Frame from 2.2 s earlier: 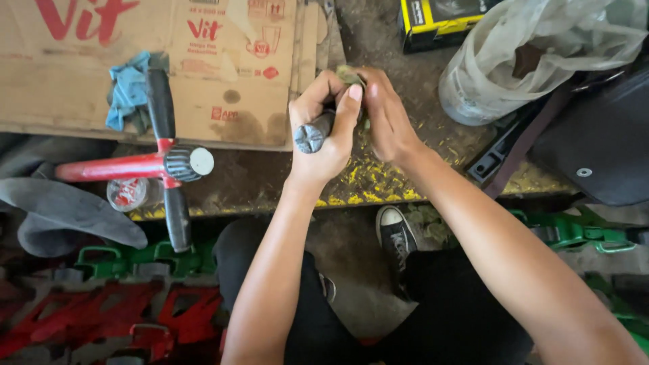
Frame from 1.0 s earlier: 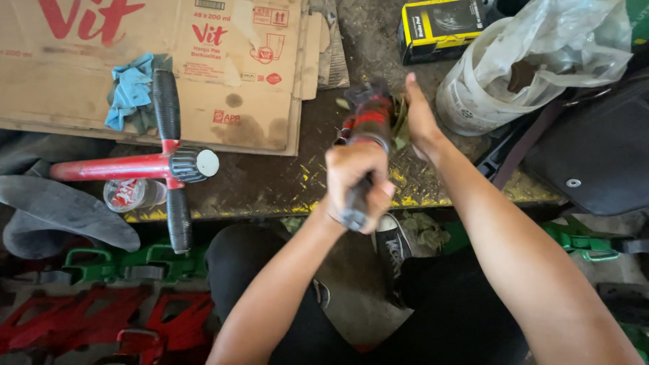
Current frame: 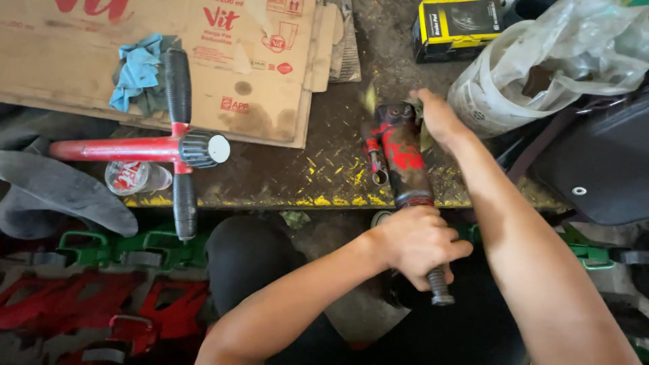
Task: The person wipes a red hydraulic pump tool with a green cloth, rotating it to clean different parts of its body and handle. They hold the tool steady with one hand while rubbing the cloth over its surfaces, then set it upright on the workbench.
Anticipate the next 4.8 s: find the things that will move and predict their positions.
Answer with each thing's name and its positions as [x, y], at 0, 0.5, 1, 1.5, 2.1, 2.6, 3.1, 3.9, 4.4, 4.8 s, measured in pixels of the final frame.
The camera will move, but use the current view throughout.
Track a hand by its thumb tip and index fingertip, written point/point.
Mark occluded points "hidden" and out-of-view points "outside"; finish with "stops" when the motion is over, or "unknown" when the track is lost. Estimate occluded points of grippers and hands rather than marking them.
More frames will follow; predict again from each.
red hydraulic bottle jack: [408, 172] [407, 176] [408, 177] [410, 176] [407, 170] [405, 166] [385, 145] [317, 103] [301, 116] [309, 125]
green cloth: [422, 130] [362, 108] [362, 120] [379, 99] [380, 110] [388, 94] [377, 90] [397, 135] [394, 126] [368, 143]
left hand: [438, 283]/[452, 253] [441, 276]/[447, 257] [439, 274]/[467, 249] [448, 249]/[451, 223] [432, 224]/[438, 215] [436, 227]/[453, 204] [428, 186]/[425, 177] [245, 92]/[242, 95] [261, 98]/[255, 107] [284, 95]/[273, 105]
right hand: [424, 90]/[408, 96] [377, 80]/[381, 100] [371, 82]/[381, 99] [399, 91]/[401, 89] [402, 62]/[390, 103] [423, 53]/[414, 76] [396, 86]/[389, 105] [423, 77]/[383, 65] [408, 76]/[368, 102] [366, 114]/[381, 148]

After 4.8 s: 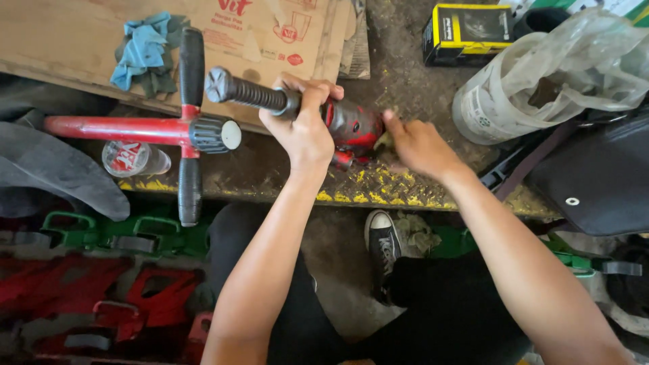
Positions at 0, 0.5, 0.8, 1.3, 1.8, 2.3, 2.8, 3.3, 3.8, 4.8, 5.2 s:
red hydraulic bottle jack: [341, 120] [355, 124] [363, 120] [391, 112] [409, 110] [411, 101] [409, 102] [422, 98] [420, 106] [418, 121] [406, 122]
green cloth: [385, 144] [362, 103] [377, 101] [405, 97] [440, 92] [396, 94] [415, 108] [403, 108] [412, 121] [383, 151] [400, 139]
left hand: [319, 86]/[308, 94] [343, 90]/[335, 100] [370, 95]/[361, 100] [416, 100]/[401, 89] [431, 124]/[418, 67] [401, 122]/[396, 92] [382, 126]/[403, 74] [401, 128]/[416, 68] [404, 131]/[399, 82] [380, 88]/[363, 101] [372, 93]/[406, 115]
right hand: [388, 115]/[397, 150] [376, 122]/[367, 106] [392, 109]/[363, 121] [431, 101]/[386, 94] [511, 94]/[428, 78] [449, 90]/[391, 67] [396, 136]/[408, 84] [411, 118]/[409, 92] [417, 137]/[441, 81] [411, 149]/[423, 107] [418, 147]/[417, 84]

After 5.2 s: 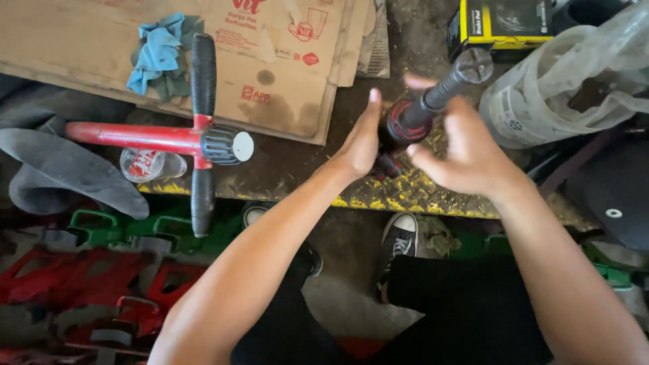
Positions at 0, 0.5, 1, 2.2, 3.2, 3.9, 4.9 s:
red hydraulic bottle jack: [406, 124] [459, 136] [482, 143] [485, 128] [477, 116] [476, 115] [479, 110]
green cloth: [403, 140] [432, 121] [421, 154] [443, 140] [455, 110] [437, 122] [440, 117]
left hand: [373, 91]/[411, 114] [429, 128]/[434, 113] [438, 192]/[417, 124] [415, 154]/[439, 130] [432, 124]/[452, 111] [445, 161]/[444, 155] [437, 136]/[452, 115]
right hand: [414, 152]/[413, 85] [557, 73]/[541, 99] [622, 94]/[599, 125] outside/[615, 83] [615, 67]/[567, 92] [627, 69]/[573, 93] [616, 58]/[578, 93]

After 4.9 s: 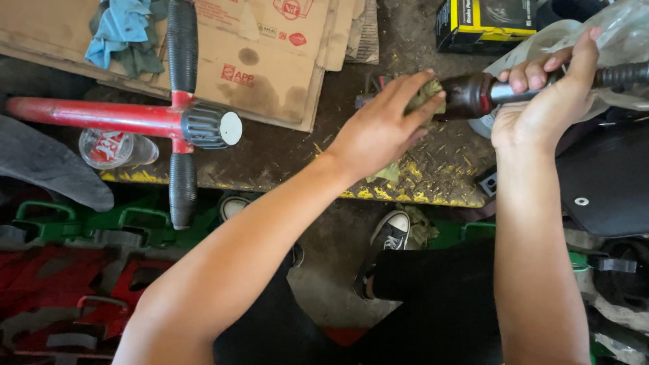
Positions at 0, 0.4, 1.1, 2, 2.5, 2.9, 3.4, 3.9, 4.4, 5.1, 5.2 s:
green cloth: [426, 101] [393, 141] [446, 112] [432, 93] [432, 94] [418, 97] [419, 83] [424, 86] [389, 92] [404, 91] [408, 92]
left hand: [422, 121]/[438, 100] [420, 172]/[419, 162] [422, 119]/[432, 112] [411, 124]/[428, 97] [417, 114]/[424, 75] [416, 125]/[403, 95] [421, 92]/[402, 80] [421, 99]/[401, 82] [375, 117]/[380, 77] [440, 124]/[404, 100] [438, 118]/[405, 98]
right hand: [593, 44]/[555, 80] [589, 44]/[552, 75] [578, 43]/[543, 72] [584, 44]/[543, 75] [592, 50]/[541, 85] [592, 40]/[541, 78] [588, 43]/[540, 75] [581, 40]/[534, 77] [587, 41]/[551, 75] [576, 38]/[543, 84] [575, 41]/[543, 86]

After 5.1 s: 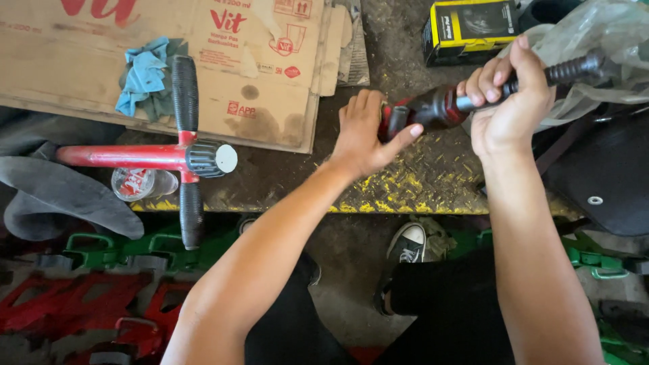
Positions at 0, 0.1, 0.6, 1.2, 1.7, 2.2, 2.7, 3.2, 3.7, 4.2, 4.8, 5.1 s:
red hydraulic bottle jack: [434, 109] [435, 109] [431, 114] [427, 125] [430, 120] [432, 120] [434, 116] [439, 113] [440, 113] [442, 110] [444, 106] [446, 106]
green cloth: [384, 104] [387, 105] [399, 101] [408, 99] [412, 103] [412, 104] [412, 105] [412, 106] [400, 107] [435, 86] [446, 80] [442, 72]
left hand: [420, 131]/[387, 112] [416, 126]/[388, 110] [422, 111]/[400, 90] [408, 101]/[405, 96] [411, 117]/[411, 100] [421, 126]/[408, 112] [426, 138]/[401, 113] [458, 165]/[414, 96] [448, 164]/[448, 91] [459, 176]/[452, 101] [426, 136]/[453, 97] [418, 143]/[443, 81]
right hand: [527, 40]/[507, 84] [527, 43]/[508, 86] [488, 52]/[483, 99] [477, 58]/[481, 104] [492, 51]/[491, 97] [501, 50]/[500, 94] [523, 45]/[511, 80] [534, 47]/[516, 78] [536, 51]/[515, 82] [531, 48]/[508, 80] [528, 48]/[512, 76] [519, 42]/[503, 70]

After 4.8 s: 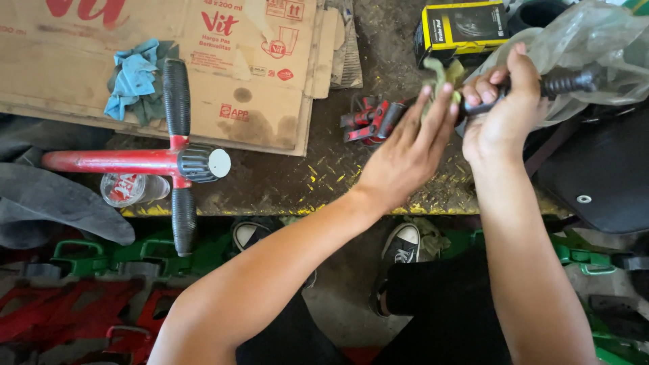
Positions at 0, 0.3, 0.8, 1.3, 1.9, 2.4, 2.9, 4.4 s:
red hydraulic bottle jack: [441, 109] [444, 109] [438, 114] [421, 117] [417, 116] [427, 113] [416, 120] [433, 126]
green cloth: [443, 83] [439, 75] [435, 91] [405, 112] [386, 116] [404, 109] [368, 93] [410, 158]
left hand: [423, 140]/[451, 100] [415, 147]/[440, 85] [419, 144]/[433, 76] [420, 149]/[409, 85] [407, 153]/[376, 141] [388, 142]/[387, 117] [360, 134]/[376, 102] [393, 174]/[411, 139]
right hand: [526, 51]/[509, 79] [517, 45]/[500, 73] [512, 46]/[493, 82] [481, 51]/[469, 96] [479, 47]/[469, 90] [478, 47]/[471, 88] [476, 51]/[471, 96] [501, 50]/[492, 85]

